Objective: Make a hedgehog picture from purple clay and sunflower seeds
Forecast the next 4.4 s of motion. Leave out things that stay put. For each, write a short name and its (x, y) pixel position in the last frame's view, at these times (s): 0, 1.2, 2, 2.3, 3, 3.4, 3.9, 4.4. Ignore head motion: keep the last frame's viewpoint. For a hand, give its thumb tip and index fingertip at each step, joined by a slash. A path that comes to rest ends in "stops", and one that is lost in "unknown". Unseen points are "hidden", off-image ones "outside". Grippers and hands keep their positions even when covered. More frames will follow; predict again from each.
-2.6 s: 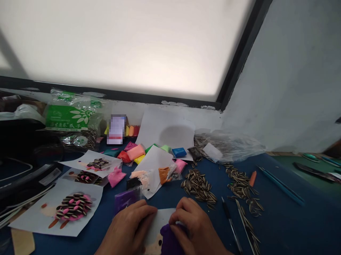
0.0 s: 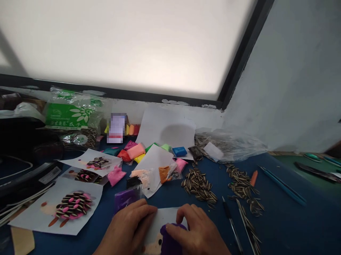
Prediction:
flattened purple clay: (171, 239) (173, 239) (173, 238) (172, 237) (173, 242) (172, 242) (176, 247) (176, 247)
left hand: (152, 212)/(158, 219) (151, 213)/(159, 216) (152, 213)/(159, 217) (152, 212)/(159, 217) (150, 212)/(159, 214) (150, 213)/(159, 215) (151, 208)/(153, 216) (178, 241)/(170, 242)
right hand: (169, 232)/(166, 230) (175, 221)/(173, 229) (170, 220)/(166, 228) (170, 227)/(166, 229) (165, 229)/(175, 229) (164, 233)/(173, 230) (191, 216)/(182, 223) (174, 242)/(169, 246)

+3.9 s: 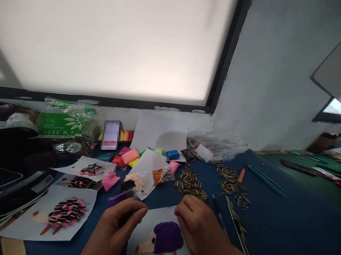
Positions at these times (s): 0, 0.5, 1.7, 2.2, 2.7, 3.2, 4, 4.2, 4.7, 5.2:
left hand: (144, 207)/(146, 215) (167, 231)/(162, 236) (144, 214)/(149, 216) (144, 215)/(150, 218) (145, 215)/(151, 217) (145, 215)/(151, 218) (145, 215)/(151, 219) (145, 216)/(151, 219) (146, 214)/(151, 214) (148, 216)/(154, 211)
right hand: (183, 212)/(174, 220) (165, 235)/(161, 239) (176, 224)/(172, 226) (176, 223)/(172, 227) (176, 226)/(169, 228) (179, 233)/(168, 231) (167, 234)/(168, 228) (166, 243)/(171, 232) (168, 247)/(173, 232) (180, 217)/(171, 222)

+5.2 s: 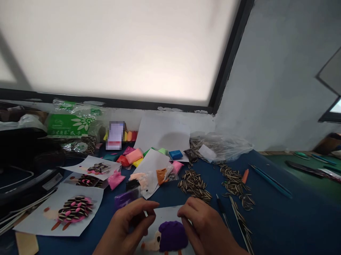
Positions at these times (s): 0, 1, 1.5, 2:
left hand: (154, 215)/(159, 210) (146, 212)/(148, 224) (152, 214)/(155, 212) (146, 208)/(151, 204)
right hand: (184, 216)/(176, 222) (173, 229)/(178, 229) (188, 211)/(174, 198) (175, 218)/(174, 228)

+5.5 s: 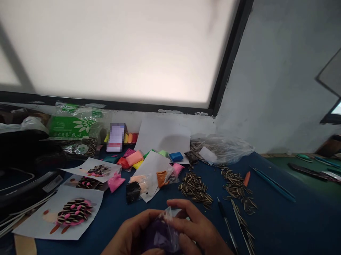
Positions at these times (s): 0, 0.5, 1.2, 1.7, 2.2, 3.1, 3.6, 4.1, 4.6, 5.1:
clear bag of purple clay: (161, 232) (161, 233) (127, 204) (129, 197) (124, 199) stops
striped sunflower seed: hidden hidden hidden hidden hidden (180, 213) (174, 219) (170, 222) (174, 220) (171, 226)
right hand: (172, 231)/(158, 223) (175, 230)/(159, 231) (185, 207)/(183, 215) (191, 209)/(187, 217) (190, 195)/(184, 198) (183, 212)/(177, 216) (174, 217)/(171, 221) (172, 227)/(165, 234) (180, 219)/(174, 224) (175, 220)/(170, 228)

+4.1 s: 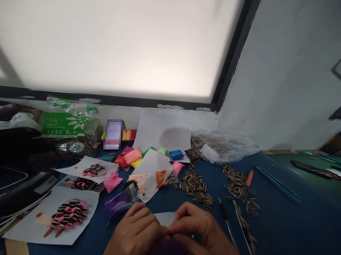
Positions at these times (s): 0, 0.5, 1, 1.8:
striped sunflower seed: (169, 229) (174, 223) (170, 229) (168, 229)
left hand: (165, 228)/(167, 240) (149, 215)/(159, 220) (147, 220)/(164, 223) (154, 234)/(169, 226)
right hand: (171, 235)/(164, 242) (180, 222)/(173, 228) (175, 223)/(169, 231) (173, 222)/(172, 232)

